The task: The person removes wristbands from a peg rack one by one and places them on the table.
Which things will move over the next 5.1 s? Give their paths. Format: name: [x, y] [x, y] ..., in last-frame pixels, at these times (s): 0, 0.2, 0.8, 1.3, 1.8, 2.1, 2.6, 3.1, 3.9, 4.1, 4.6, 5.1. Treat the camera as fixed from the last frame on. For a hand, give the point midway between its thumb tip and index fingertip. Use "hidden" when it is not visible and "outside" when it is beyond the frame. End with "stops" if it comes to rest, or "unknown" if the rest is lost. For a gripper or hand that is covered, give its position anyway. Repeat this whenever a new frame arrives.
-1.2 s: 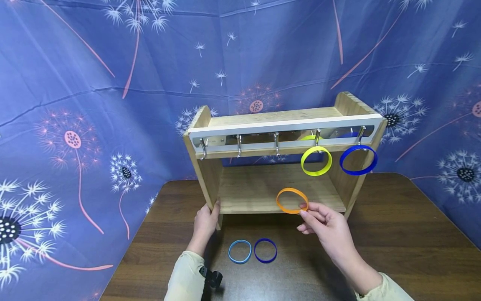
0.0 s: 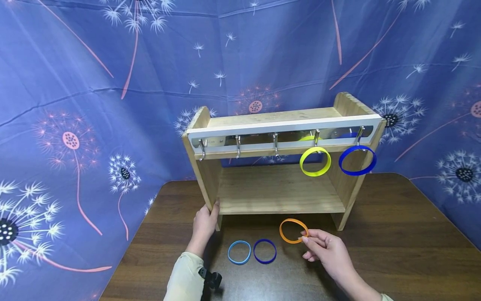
orange wristband: [294, 231] [294, 234] [292, 243] [290, 250] [290, 251] stops
right hand: [309, 239] [308, 243] [307, 250] [304, 257] [303, 259] [304, 260] [308, 251] [311, 238] [312, 228] [313, 224] [318, 211] [319, 198]

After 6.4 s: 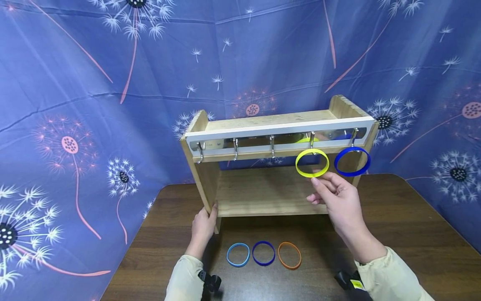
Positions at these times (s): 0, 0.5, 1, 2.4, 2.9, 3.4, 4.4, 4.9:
yellow wristband: [312, 163] [312, 164] [313, 164] [313, 182] [313, 193] [315, 204] [321, 220] [320, 231]
right hand: [319, 179] [322, 178] [324, 177] [329, 195] [329, 203] [331, 214] [338, 231] [336, 240]

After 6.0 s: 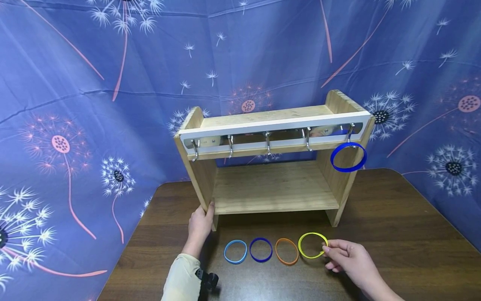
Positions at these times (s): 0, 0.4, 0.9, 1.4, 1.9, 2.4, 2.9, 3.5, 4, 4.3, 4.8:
yellow wristband: [313, 245] [312, 252] stops
right hand: [330, 249] [329, 255] [327, 260] [328, 258] [333, 249] [339, 221] [344, 205] [350, 192] [353, 181] [354, 177] [357, 175]

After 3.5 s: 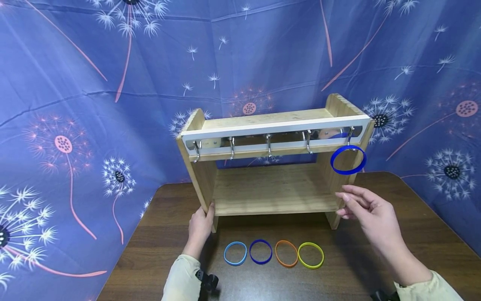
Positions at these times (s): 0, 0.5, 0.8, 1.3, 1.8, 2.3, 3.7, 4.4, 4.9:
royal blue wristband: [348, 160] [348, 160] [348, 160] [347, 161] [347, 162] [350, 162] [344, 212] [341, 227] [342, 232]
right hand: [349, 194] [353, 183] [354, 179] [357, 177] [359, 176] [364, 175] [360, 225] [357, 239] [358, 245]

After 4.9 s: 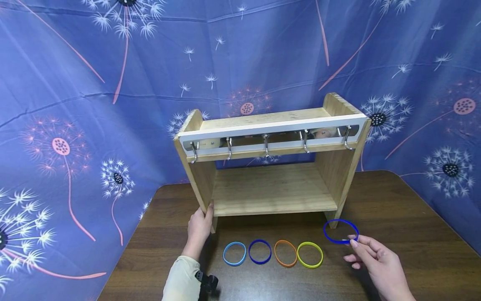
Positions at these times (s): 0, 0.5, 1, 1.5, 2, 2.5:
royal blue wristband: [341, 232] [341, 232] [341, 234] [340, 241] [338, 254] [336, 255]
right hand: [356, 244] [357, 245] [356, 246] [355, 251] [355, 264] [355, 263]

